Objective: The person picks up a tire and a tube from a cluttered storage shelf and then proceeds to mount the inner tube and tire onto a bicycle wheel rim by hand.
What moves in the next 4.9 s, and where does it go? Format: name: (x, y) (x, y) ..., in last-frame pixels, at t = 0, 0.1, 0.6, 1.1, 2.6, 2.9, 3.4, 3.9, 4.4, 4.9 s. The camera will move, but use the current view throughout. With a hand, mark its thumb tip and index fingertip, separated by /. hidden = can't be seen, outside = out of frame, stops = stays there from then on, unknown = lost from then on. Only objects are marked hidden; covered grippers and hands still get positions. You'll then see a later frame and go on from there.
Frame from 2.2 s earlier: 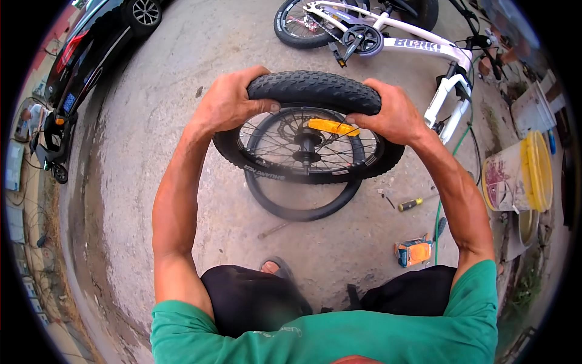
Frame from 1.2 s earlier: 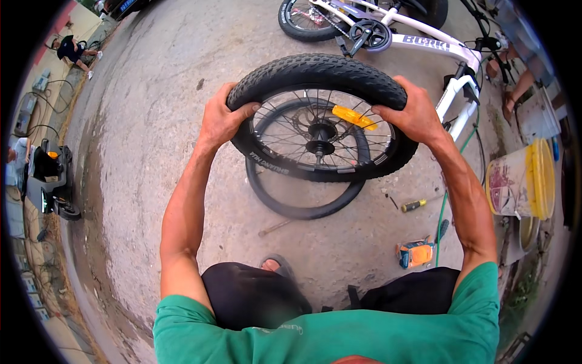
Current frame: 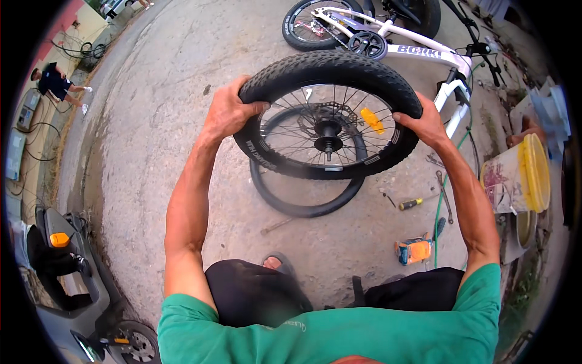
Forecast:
bicycle wheel with black fat tire: (327, 122) (325, 123) (338, 138) (344, 135) (346, 132) stops
left hand: (265, 108)/(260, 88) (276, 100)/(272, 80) (329, 113)/(338, 91) (303, 113)/(299, 89) (285, 123)/(281, 98) (285, 115)/(281, 90) (292, 88)/(296, 78) (306, 73)/(308, 88) (318, 99)/(308, 93) (314, 87)/(306, 95)
right hand: (395, 115)/(398, 101) (395, 115)/(398, 97) (353, 109)/(356, 93) (363, 107)/(368, 94) (377, 107)/(382, 91) (380, 107)/(383, 89) (377, 106)/(379, 84) (316, 128)/(318, 125) (305, 126)/(306, 136) (304, 127)/(302, 139)

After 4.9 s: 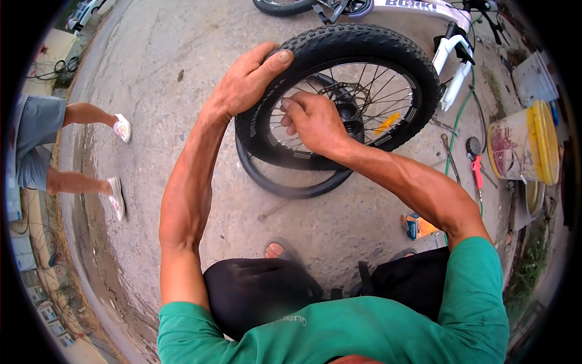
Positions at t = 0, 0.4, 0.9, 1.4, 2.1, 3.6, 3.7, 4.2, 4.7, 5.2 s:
bicycle wheel with black fat tire: (338, 98) (340, 97) (354, 97) (352, 102) (341, 104) (344, 105) (346, 106) (346, 109) (352, 123) (353, 116)
left hand: (288, 54)/(281, 64) (301, 52)/(291, 61) (297, 68)/(289, 60) (286, 96)/(283, 75) (282, 105)/(274, 80) (290, 77)/(282, 70) (292, 78)/(285, 69) (318, 99)/(314, 78) (333, 117)/(322, 91) (322, 128)/(312, 99)
right hand: (285, 102)/(285, 115) (290, 100)/(289, 112) (297, 102)/(298, 108) (295, 109)/(296, 116) (300, 104)/(300, 111) (305, 106)/(305, 102) (313, 102)/(314, 97) (338, 72)/(349, 52) (355, 87)/(368, 62) (361, 84)/(381, 64)

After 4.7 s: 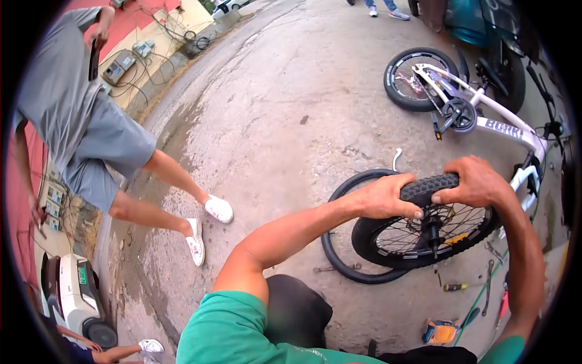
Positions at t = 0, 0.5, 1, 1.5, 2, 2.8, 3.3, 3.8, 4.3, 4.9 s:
bicycle wheel with black fat tire: (427, 224) (430, 219) (440, 214) (440, 212) (397, 217) (397, 213) (397, 213) (416, 216) stops
left hand: (417, 215)/(417, 192) (407, 219)/(408, 195) (365, 128)/(374, 94) (405, 162)/(402, 148) (351, 180)/(359, 191) (278, 156)/(286, 150) (369, 192)/(369, 190) (376, 209)/(376, 214) (377, 209)/(378, 210) (379, 207)/(379, 208)
right hand: (440, 199)/(455, 182) (444, 198)/(464, 186) (440, 164)/(461, 161) (438, 162)/(451, 140) (443, 231)/(447, 218) (366, 224)/(372, 216) (385, 224)/(386, 218) (389, 218)/(392, 218) stops

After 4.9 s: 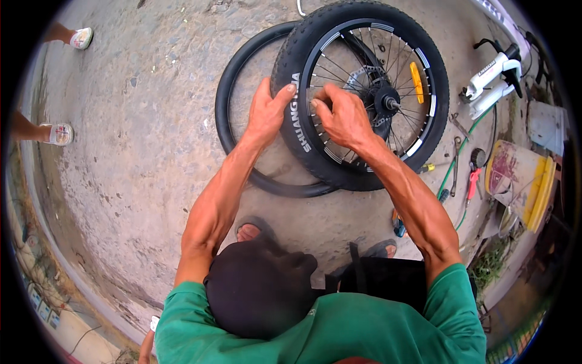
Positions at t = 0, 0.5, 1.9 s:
left hand: (291, 83)/(288, 80) (292, 108)/(293, 94) (275, 101)/(291, 96)
right hand: (316, 100)/(322, 98) (317, 102)/(322, 100) (314, 87)/(317, 86)

